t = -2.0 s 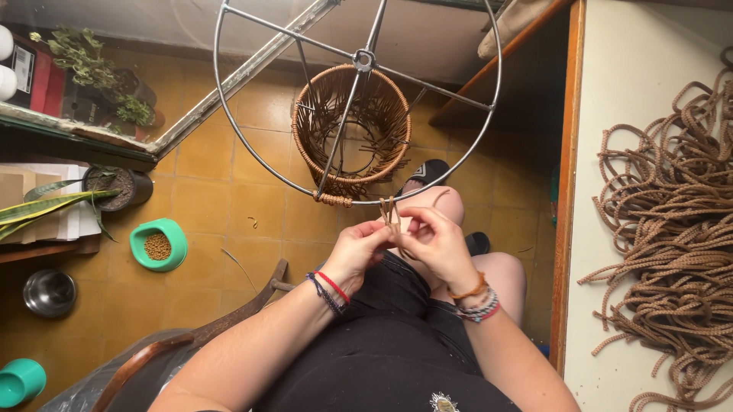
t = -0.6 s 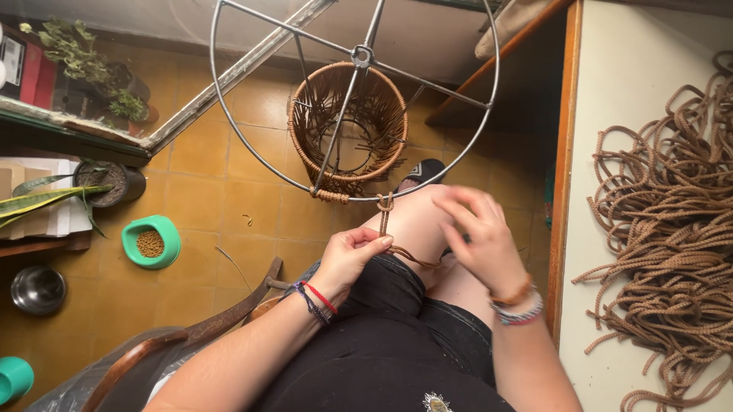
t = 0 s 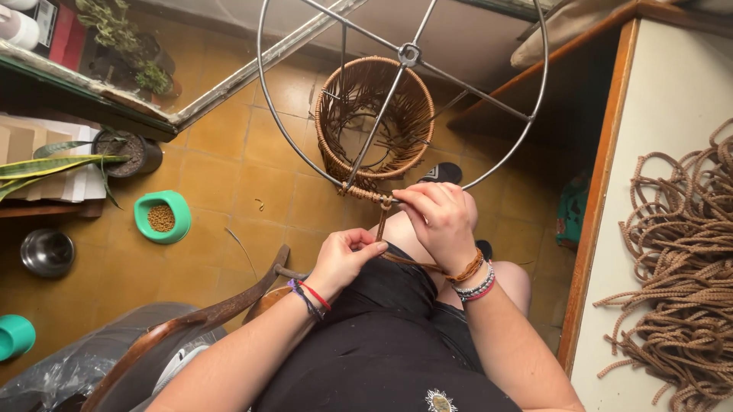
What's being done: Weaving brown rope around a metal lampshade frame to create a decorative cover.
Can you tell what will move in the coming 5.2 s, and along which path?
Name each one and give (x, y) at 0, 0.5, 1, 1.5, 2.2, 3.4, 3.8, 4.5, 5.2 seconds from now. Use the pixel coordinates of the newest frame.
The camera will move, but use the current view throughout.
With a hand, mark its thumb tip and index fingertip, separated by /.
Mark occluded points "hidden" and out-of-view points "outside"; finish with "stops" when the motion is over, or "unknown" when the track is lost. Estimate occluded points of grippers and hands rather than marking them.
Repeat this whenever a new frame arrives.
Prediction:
brown rope strand: (380, 235) (378, 237) (382, 222) (386, 255) (372, 203) stops
left hand: (384, 246)/(381, 246) (381, 246)/(376, 245) (378, 211)/(393, 216) (373, 212)/(382, 231) (530, 314)/(515, 311) outside outside outside outside
right hand: (401, 203)/(396, 193) (402, 202)/(386, 196) (402, 202)/(387, 194) (404, 202)/(387, 194) (546, 309)/(545, 289) outside outside outside outside

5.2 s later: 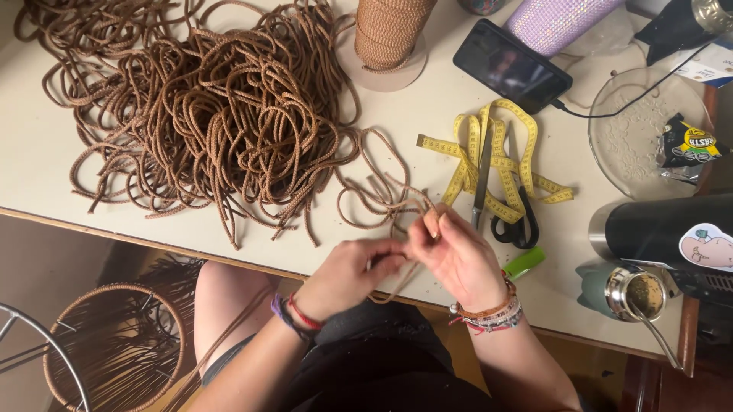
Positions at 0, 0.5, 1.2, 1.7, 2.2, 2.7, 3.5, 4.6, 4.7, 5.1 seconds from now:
brown rope strand: (407, 278) (402, 306) (386, 241) (386, 290) (382, 285) (386, 256) (378, 243) (378, 254) (375, 252) (382, 278)
left hand: (403, 259)/(412, 256) (361, 196)/(384, 208) (381, 229)/(400, 215) (376, 223)/(400, 225) (369, 218)/(394, 217) (374, 219)/(395, 209) (315, 201)/(344, 189) (331, 260)/(331, 276) (301, 254)/(305, 277) (402, 291)/(390, 284)
right hand: (444, 219)/(438, 231) (432, 248)/(418, 260) (397, 241)/(389, 249) (387, 246)/(372, 231) (383, 244)/(370, 246) (389, 253)/(380, 266) (398, 254)/(386, 262) (431, 252)/(418, 258) (446, 249)/(437, 256) (399, 271)/(390, 277)

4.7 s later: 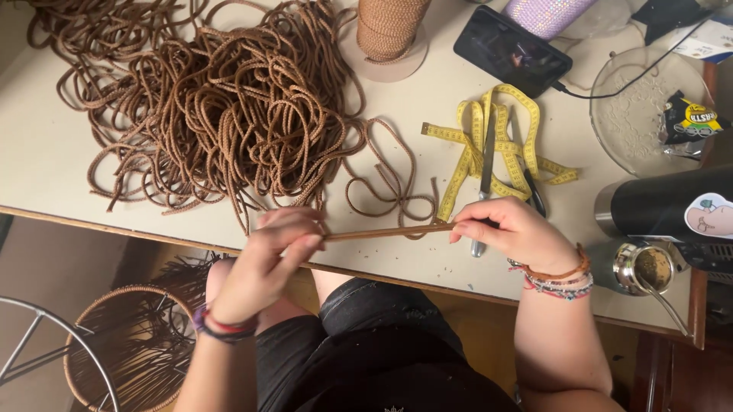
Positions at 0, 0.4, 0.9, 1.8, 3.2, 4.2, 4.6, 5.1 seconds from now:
brown rope strand: (389, 232) (397, 257) (367, 270) outside (189, 374) (190, 371) (193, 374) (186, 376)
left hand: (319, 234)/(324, 258) (419, 267)/(405, 263) (358, 286)/(362, 266) outside (180, 369)/(187, 361) (206, 370)/(214, 364) (202, 375)/(211, 368) (207, 383)/(234, 366)
right hand: (458, 228)/(449, 235) (414, 250)/(405, 257) (383, 260)/(386, 269) (173, 390)/(171, 384) (189, 375)/(202, 380) (197, 351)/(196, 355) (231, 353)/(227, 363) (222, 355)/(228, 360)

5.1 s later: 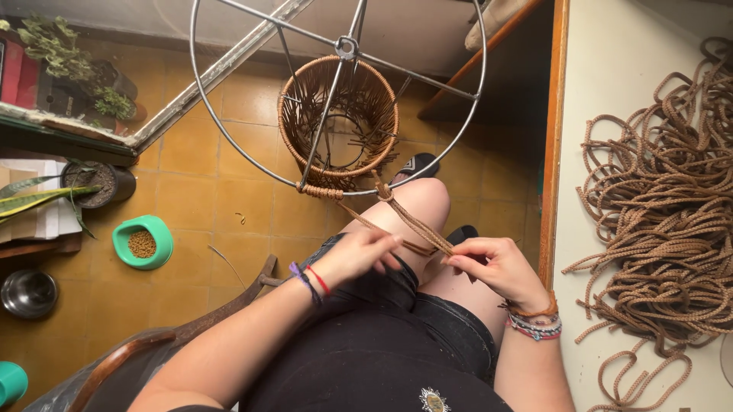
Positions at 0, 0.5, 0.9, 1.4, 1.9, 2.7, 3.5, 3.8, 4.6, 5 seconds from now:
brown rope strand: (415, 223) (402, 207) (408, 210) (436, 235) (454, 248) (413, 237) (395, 228) (386, 211) (381, 223) (375, 218)
left hand: (400, 237)/(401, 248) (427, 220)/(442, 228) (429, 217)/(448, 215) (432, 228)/(446, 217) (453, 272)/(468, 249) (415, 264)/(435, 222) (383, 216)/(387, 196) (380, 214)/(387, 199) (350, 223)/(364, 212) (351, 213)/(364, 206)
right hand: (450, 259)/(443, 264) (430, 267)/(420, 245) (421, 243)/(410, 243) (449, 239)/(437, 244) (471, 260)/(460, 257) (456, 245)/(459, 217) (431, 225)/(433, 206) (390, 195)/(381, 183) (364, 192)/(353, 191) (365, 192)/(349, 190)

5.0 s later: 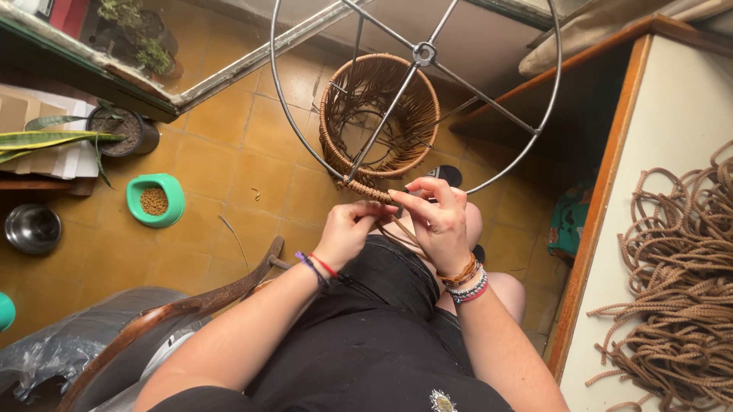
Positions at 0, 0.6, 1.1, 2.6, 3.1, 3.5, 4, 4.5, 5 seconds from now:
brown rope strand: (395, 223) (419, 230) stops
left hand: (383, 217)/(397, 212) (480, 299)/(493, 292) outside outside outside outside outside outside outside
right hand: (407, 200)/(392, 195) (490, 287)/(481, 267) outside outside outside outside outside outside outside

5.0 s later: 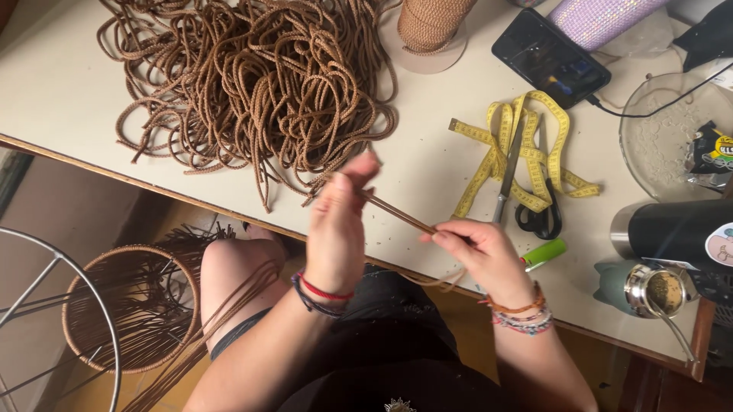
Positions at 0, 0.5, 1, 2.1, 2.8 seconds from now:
brown rope strand: (407, 217) (404, 245) (411, 228) (392, 242) (180, 280)
left hand: (339, 174)/(373, 161) (348, 207)/(317, 160) (370, 228)/(364, 238) (374, 255)/(358, 272) (164, 316)/(189, 306)
right hand: (438, 232)/(425, 242) (429, 256)/(423, 263) (455, 237)/(443, 247) (418, 231)/(412, 244) (195, 300)/(176, 282)

